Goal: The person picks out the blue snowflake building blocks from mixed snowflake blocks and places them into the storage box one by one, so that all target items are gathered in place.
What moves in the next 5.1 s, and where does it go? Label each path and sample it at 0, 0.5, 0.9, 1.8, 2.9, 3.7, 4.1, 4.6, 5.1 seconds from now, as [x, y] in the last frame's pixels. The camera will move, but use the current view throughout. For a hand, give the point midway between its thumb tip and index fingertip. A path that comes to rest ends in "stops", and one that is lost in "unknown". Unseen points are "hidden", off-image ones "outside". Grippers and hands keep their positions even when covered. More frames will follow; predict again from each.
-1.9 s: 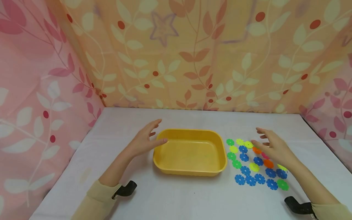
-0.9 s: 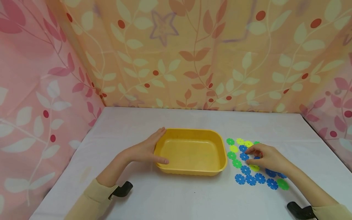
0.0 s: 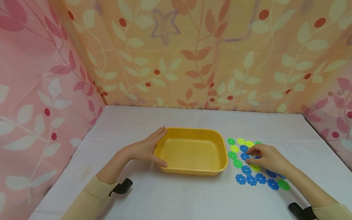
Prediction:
blue snowflake block: [245, 156] [245, 156] [245, 156] [244, 156] [227, 138] [192, 131] [179, 123] [170, 131] [169, 142]
right hand: [246, 159] [245, 160] [245, 159] [244, 159] [229, 140] [193, 133] [180, 125] [171, 133] [169, 143]

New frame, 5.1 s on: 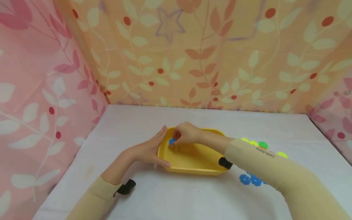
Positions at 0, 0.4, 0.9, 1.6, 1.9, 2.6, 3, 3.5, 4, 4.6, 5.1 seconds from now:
right hand: [173, 142] [173, 145] [173, 145] [182, 137] [202, 134] [244, 144] [251, 151] stops

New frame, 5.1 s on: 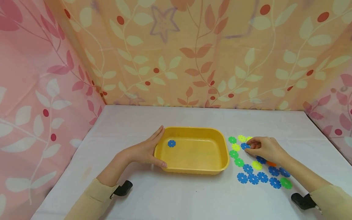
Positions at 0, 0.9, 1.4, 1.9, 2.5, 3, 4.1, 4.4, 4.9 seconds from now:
blue snowflake block: [245, 147] [244, 146] [240, 140] [222, 129] [190, 127] [176, 133] [180, 143] stops
right hand: [247, 149] [245, 149] [242, 142] [224, 131] [192, 130] [179, 135] [181, 143] stops

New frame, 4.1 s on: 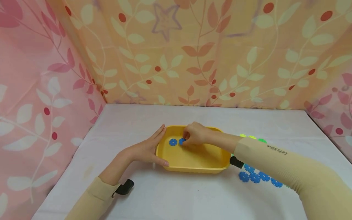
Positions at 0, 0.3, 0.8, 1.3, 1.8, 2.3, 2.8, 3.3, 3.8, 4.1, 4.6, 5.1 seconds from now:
right hand: [183, 142] [182, 142] [184, 143] [182, 142] [182, 143] [182, 143] [186, 139] [213, 135] [246, 143] [259, 152] [265, 160] [265, 160]

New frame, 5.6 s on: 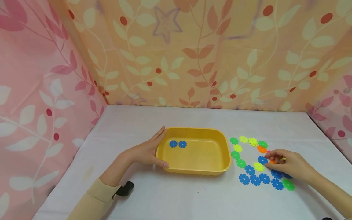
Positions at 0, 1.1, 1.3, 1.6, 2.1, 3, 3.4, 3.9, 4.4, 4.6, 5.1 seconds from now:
blue snowflake block: [263, 160] [247, 146] [236, 142] [221, 138] [194, 132] [187, 139] [189, 143] [192, 144] stops
right hand: [266, 162] [250, 149] [240, 145] [225, 141] [198, 135] [189, 140] [191, 143] [193, 145] [193, 144] [196, 140] [228, 132]

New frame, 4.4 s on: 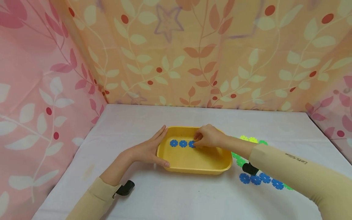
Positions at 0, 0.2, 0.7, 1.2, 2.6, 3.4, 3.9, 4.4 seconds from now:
blue snowflake block: [250, 169] [250, 169] [250, 169] [250, 169] [249, 170] [250, 165] [246, 157] [236, 150]
right hand: [194, 143] [197, 140] [229, 131] [251, 149] [252, 171] [254, 168] [249, 160] [239, 152]

